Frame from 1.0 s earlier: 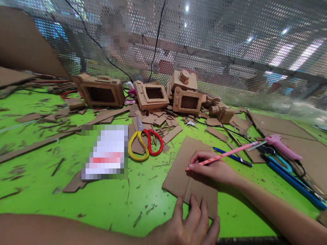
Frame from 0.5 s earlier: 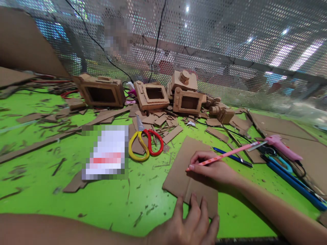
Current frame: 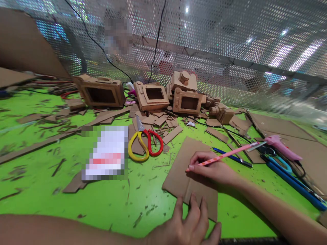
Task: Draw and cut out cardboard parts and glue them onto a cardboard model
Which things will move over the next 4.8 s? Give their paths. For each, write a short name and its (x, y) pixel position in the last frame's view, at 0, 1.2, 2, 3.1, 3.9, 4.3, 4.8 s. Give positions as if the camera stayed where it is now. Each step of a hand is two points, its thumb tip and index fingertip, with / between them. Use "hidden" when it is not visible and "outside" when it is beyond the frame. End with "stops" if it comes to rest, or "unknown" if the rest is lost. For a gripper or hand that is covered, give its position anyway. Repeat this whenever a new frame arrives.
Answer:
pink pencil: (225, 156) (224, 155) (225, 156) (225, 156) (229, 163) (232, 188) (211, 190)
flat notched cardboard piece: (192, 177) (192, 177) (192, 177) (192, 177) (192, 177) (192, 177) (191, 170)
left hand: (206, 228)/(220, 221) (206, 228)/(217, 218) (206, 230)/(215, 220) (209, 235)/(215, 215) (209, 234)/(216, 217) (208, 228)/(216, 215) (205, 222)/(213, 205)
right hand: (186, 168)/(189, 170) (186, 167)/(190, 170) (186, 168)/(190, 171) (186, 168)/(190, 170) (186, 172)/(190, 175) (194, 163)/(183, 161) (185, 175)/(179, 161)

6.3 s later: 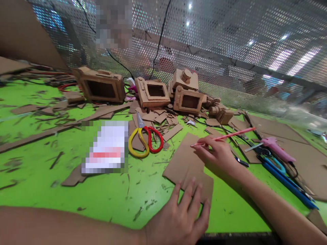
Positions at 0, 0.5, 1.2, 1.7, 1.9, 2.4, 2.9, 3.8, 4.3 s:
pink pencil: (223, 137) (224, 140) (227, 146) (225, 148) (224, 143) (220, 141) (220, 144) (213, 139) (214, 137)
right hand: (198, 146)/(197, 147) (195, 148)/(196, 151) (196, 150)/(198, 154) (194, 151)/(196, 153) (194, 149)/(196, 152) (193, 149)/(195, 153) (192, 150)/(194, 155) (191, 147)/(193, 152) (192, 145)/(194, 150)

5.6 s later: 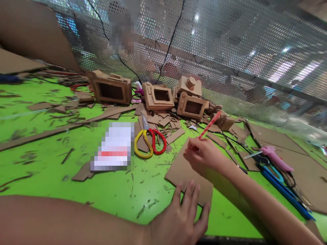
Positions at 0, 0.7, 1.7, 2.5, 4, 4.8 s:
pink pencil: (205, 131) (205, 134) (210, 142) (208, 153) (207, 163) (214, 149)
left hand: (201, 220)/(207, 203) (200, 222)/(207, 202) (203, 227)/(207, 202) (199, 221)/(207, 202) stops
right hand: (187, 149)/(191, 153) (188, 149)/(191, 153) (188, 153)/(190, 160) (183, 162)/(190, 170) (177, 173)/(183, 178) (183, 157)/(189, 165)

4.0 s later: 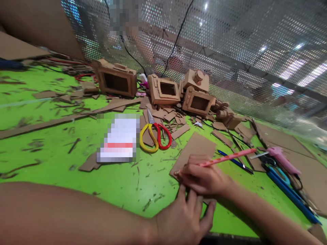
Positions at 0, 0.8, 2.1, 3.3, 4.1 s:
pink pencil: (216, 161) (223, 147) (221, 144) (215, 145) (215, 145)
smartphone: (120, 139) (120, 139) (126, 136) (120, 128) (127, 121)
left hand: (205, 216)/(213, 200) (206, 215)/(212, 200) (137, 153)/(129, 123) (129, 136)/(120, 101) (143, 119)/(130, 90)
right hand: (184, 169)/(189, 174) (190, 153)/(195, 162) (194, 152)/(191, 150) (191, 156)/(190, 155) (192, 158)/(192, 156)

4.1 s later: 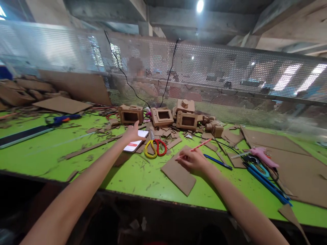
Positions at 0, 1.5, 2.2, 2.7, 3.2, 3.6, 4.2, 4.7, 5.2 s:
pink pencil: (195, 149) (217, 135) (218, 135) (202, 141) (200, 142) (205, 142) (201, 141) (204, 138) (212, 155)
flat notched cardboard piece: (179, 171) (185, 134) (184, 143) (181, 132) (177, 151) (186, 160) (190, 169) (188, 159) (185, 162)
left hand: (146, 139)/(138, 121) (172, 139)/(170, 136) (176, 141)/(171, 141) (172, 142)/(175, 140) (165, 142)/(163, 132) (169, 156)/(170, 143) (173, 170)/(178, 160) (176, 170)/(177, 163) (175, 169)/(178, 163)
right hand: (179, 160)/(180, 160) (198, 139)/(203, 140) (203, 135)/(207, 137) (189, 143)/(192, 142) (189, 149)/(191, 144) (198, 150)/(197, 147) (191, 150)/(191, 148) (198, 133)/(198, 136) (190, 153)/(196, 156)

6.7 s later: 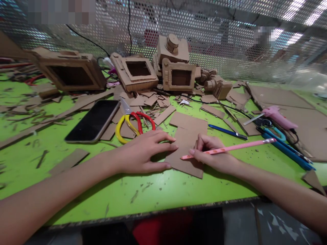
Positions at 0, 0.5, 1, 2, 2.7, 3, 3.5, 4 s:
pink pencil: (227, 149) (226, 149) (225, 148) (248, 126) (267, 154) (267, 155) (268, 158) (267, 164)
right hand: (187, 152)/(201, 154) (188, 156)/(202, 156) (190, 159)/(204, 157) (213, 113)/(212, 122) (210, 147)/(221, 154) (209, 148)/(221, 155) (208, 154)/(221, 160) (207, 159)/(220, 164)

